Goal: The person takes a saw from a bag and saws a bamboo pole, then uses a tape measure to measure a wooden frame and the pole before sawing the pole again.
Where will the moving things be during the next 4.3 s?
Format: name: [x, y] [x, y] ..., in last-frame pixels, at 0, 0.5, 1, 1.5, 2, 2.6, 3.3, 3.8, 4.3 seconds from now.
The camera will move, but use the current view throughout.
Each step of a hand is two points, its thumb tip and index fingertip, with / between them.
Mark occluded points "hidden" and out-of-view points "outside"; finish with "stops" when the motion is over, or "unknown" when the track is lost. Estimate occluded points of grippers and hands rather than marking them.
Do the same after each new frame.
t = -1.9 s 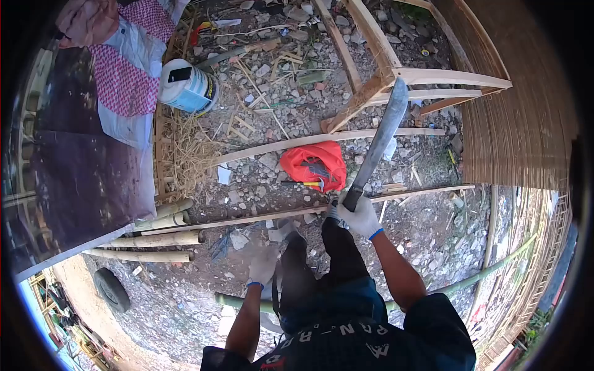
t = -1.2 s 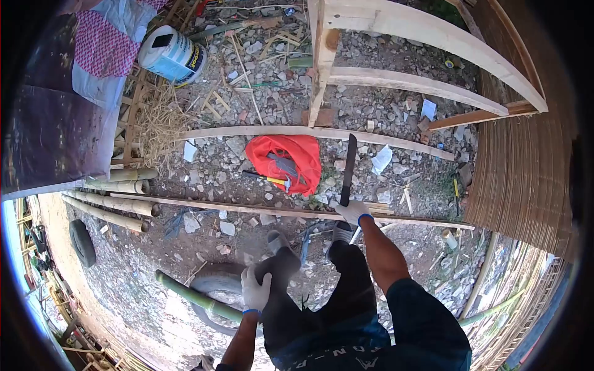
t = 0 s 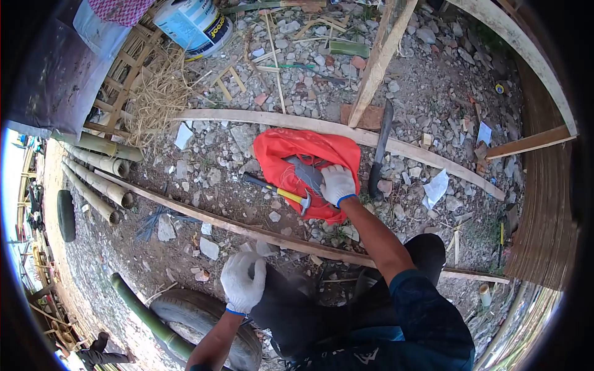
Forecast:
hand saw with wooden handle: [308, 174] [308, 174] [308, 174] [308, 174] [308, 174] [338, 190] [384, 200] [415, 193] [424, 168]
long green bamboo pole: [158, 329] [158, 329] [158, 329] [158, 329] [158, 329] [158, 329] [158, 329] [170, 338] [211, 349]
left hand: [262, 260]/[261, 260] [259, 256]/[258, 256] [258, 250]/[255, 250] [309, 215]/[308, 210] [327, 195]/[326, 204] [320, 177]/[315, 187] [179, 264]/[186, 262] [187, 344]/[173, 344] [197, 330]/[191, 341]
right hand: [323, 184]/[326, 173] [314, 184]/[321, 181] [331, 190]/[337, 183] [330, 193]/[329, 169] [342, 205]/[336, 178] [356, 209]/[356, 188] [436, 223]/[435, 210] [487, 225]/[492, 192] [537, 200]/[520, 169]

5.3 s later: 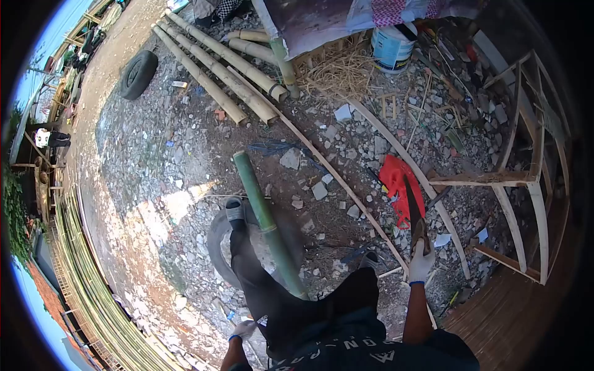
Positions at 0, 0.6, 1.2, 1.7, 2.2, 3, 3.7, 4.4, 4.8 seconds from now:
hand saw with wooden handle: [415, 213] [318, 280] [239, 294] [259, 253] [247, 232] [252, 188] [260, 185] [255, 189] [242, 154]
long green bamboo pole: [278, 250] [278, 250] [278, 250] [282, 272] [279, 263] [289, 244] [290, 242] [283, 232] [270, 222]
left hand: [256, 320]/[259, 321] [139, 148]/[144, 151] [165, 143]/[167, 143] [232, 180]/[252, 175] [237, 180]/[251, 175] [250, 157]/[265, 151] [252, 158]/[266, 150] [256, 132]/[257, 131] [247, 134]/[249, 136]
right hand: [422, 240]/[428, 239] [307, 300]/[308, 299] [208, 307]/[205, 300] [225, 251]/[226, 253] [214, 227]/[209, 224] [224, 189]/[226, 192] [232, 186]/[232, 188] [223, 195]/[223, 197] [214, 157]/[213, 160]

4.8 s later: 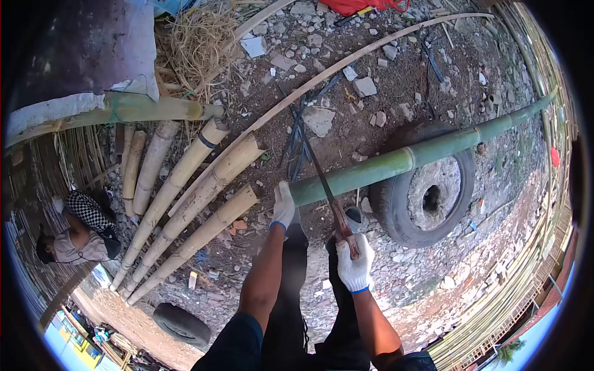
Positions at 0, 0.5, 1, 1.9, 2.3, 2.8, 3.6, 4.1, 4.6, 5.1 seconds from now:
hand saw with wooden handle: [326, 188] [307, 229] [302, 220] [302, 222] [303, 222] [303, 222] [301, 220] [307, 232] [311, 246] [311, 247]
long green bamboo pole: [422, 153] [412, 182] [396, 175] [405, 182] stops
left hand: [281, 183]/[280, 183] [291, 186]/[284, 180] [295, 186]/[288, 178] [293, 184]/[281, 173] [293, 185]/[283, 174] [289, 187]/[288, 180] [287, 184]/[285, 181] stops
right hand: [341, 241]/[344, 242] [314, 258]/[319, 251] [306, 240]/[314, 227] [309, 239]/[314, 226] [308, 239]/[314, 225] [309, 240]/[315, 227] [306, 237]/[310, 224] [310, 251]/[318, 238] [315, 268]/[322, 255] [316, 270]/[324, 258]

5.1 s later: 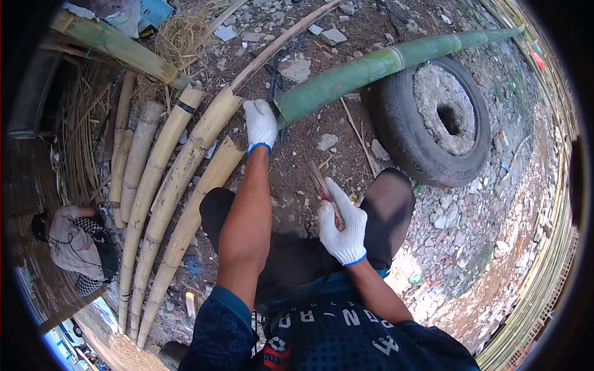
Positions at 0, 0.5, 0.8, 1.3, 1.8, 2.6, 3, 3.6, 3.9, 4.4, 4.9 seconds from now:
hand saw with wooden handle: [304, 158] [290, 131] [300, 148] [295, 144] [274, 108] [293, 138] [295, 142] [270, 98] [274, 107] [270, 98] [283, 124]
right hand: [324, 202]/[331, 177] [305, 165]/[311, 145] [319, 187]/[326, 163] [313, 184]/[319, 160] [287, 138]/[292, 124] [312, 175]/[317, 154] [313, 176]/[318, 156] [283, 125]/[288, 111] [287, 131]/[292, 116] [284, 126]/[289, 112] [297, 155]/[303, 138]

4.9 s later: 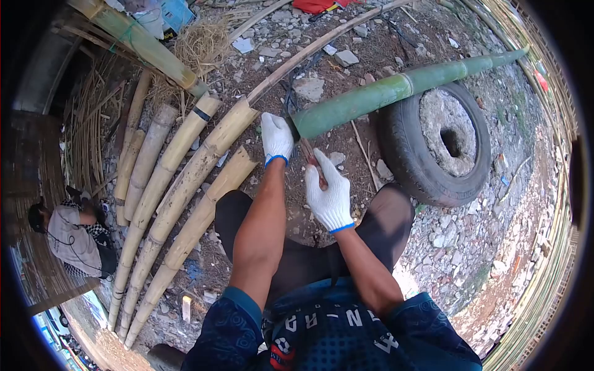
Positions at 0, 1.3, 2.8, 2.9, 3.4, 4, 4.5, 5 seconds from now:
hand saw with wooden handle: [301, 139] [310, 158] [306, 139] [300, 131] [324, 178] [306, 142] stops
left hand: [277, 116]/[276, 121] [277, 117]/[275, 123] [286, 128]/[289, 136] [280, 123]/[285, 129] [283, 119]/[285, 127] [282, 119]/[284, 128] [284, 122]/[287, 128] [285, 123]/[286, 131]
right hand: [312, 169]/[318, 154] [325, 195]/[332, 175] [316, 164]/[322, 147] [310, 156]/[316, 141] [340, 219]/[345, 196] [316, 166]/[322, 150] [316, 169]/[322, 154] [318, 172]/[322, 156]

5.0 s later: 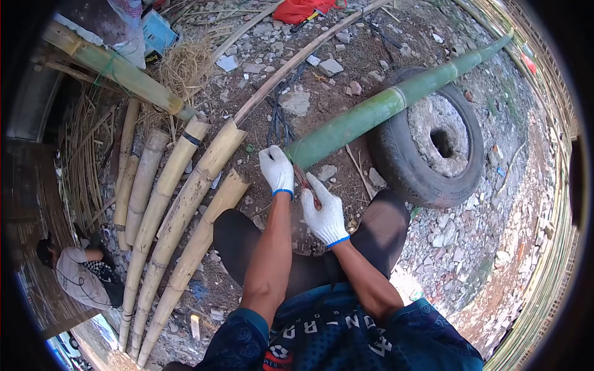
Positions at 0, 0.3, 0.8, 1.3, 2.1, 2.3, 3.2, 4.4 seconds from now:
hand saw with wooden handle: [294, 167] [303, 179] [297, 168] [298, 169] [301, 175] [298, 169] [304, 181] [302, 174]
right hand: [307, 192]/[311, 175] [316, 208]/[320, 189] [309, 197]/[314, 177] [310, 199]/[314, 179] [310, 200]/[315, 181] [309, 200]/[312, 180] [314, 207]/[317, 188] [313, 198]/[317, 180]

